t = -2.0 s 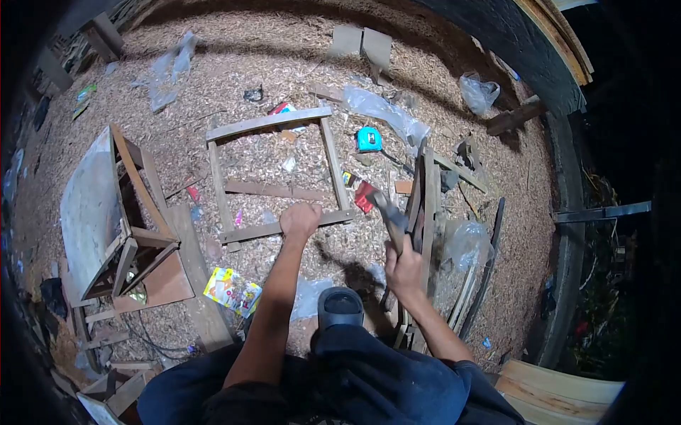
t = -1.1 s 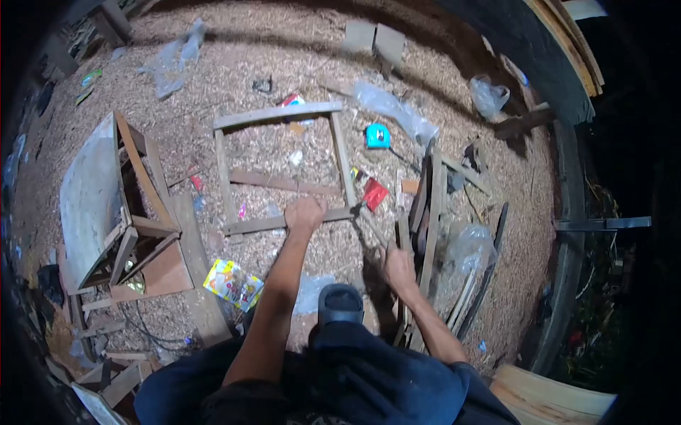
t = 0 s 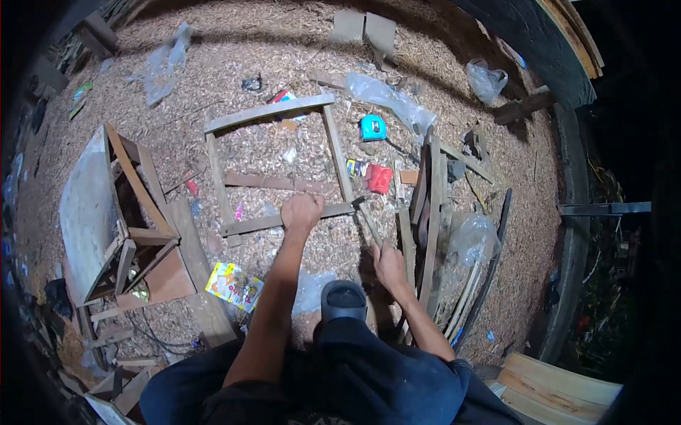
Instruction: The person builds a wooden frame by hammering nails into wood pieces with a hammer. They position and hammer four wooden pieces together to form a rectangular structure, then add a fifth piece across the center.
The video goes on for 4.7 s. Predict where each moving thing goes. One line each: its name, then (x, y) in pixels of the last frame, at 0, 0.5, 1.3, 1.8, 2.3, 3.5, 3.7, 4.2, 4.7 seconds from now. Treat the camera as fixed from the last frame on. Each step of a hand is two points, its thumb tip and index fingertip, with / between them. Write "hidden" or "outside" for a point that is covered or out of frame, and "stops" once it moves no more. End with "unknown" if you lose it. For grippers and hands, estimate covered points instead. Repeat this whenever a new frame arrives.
hammer with wooden handle: (369, 223) (363, 213) (250, 202) (243, 201) (243, 201) (243, 210) (242, 211) stops
left hand: (316, 196)/(307, 205) (317, 193)/(309, 203) (247, 248)/(219, 226) (252, 241)/(227, 220) (248, 239)/(230, 225) (241, 241)/(228, 229) (243, 242)/(230, 231) stops
right hand: (374, 246)/(382, 251) (364, 237)/(370, 236) (270, 227)/(273, 211) (264, 231)/(268, 216) (260, 233)/(263, 217) (264, 231)/(265, 216) stops

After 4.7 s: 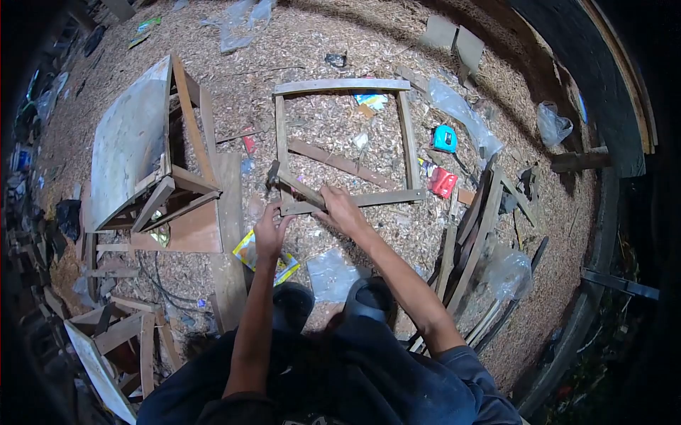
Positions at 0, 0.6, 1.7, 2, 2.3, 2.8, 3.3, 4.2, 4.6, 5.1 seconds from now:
hammer with wooden handle: (297, 188) (300, 187) (305, 185) (324, 173) (324, 174) (338, 228) (342, 206) (331, 226) (344, 208) (342, 218)
rectangular wooden frame: (347, 146) (345, 144) (350, 142) (358, 132) (355, 132) stops
left hand: (291, 215)/(281, 203) (291, 216)/(281, 203) (297, 215)/(284, 202) (315, 213)/(303, 202) (305, 204)/(304, 202) (307, 202)/(308, 203) (306, 202)/(307, 203) (306, 200)/(303, 201) (307, 202)/(302, 208) (307, 201)/(301, 208)
right hand: (316, 213)/(323, 197) (316, 213)/(324, 197) (323, 210)/(330, 191) (342, 202)/(351, 184) (339, 205)/(350, 184) (351, 248)/(359, 244) (354, 231)/(364, 229) (348, 240)/(361, 236) (352, 234)/(364, 232) (354, 237)/(366, 235)

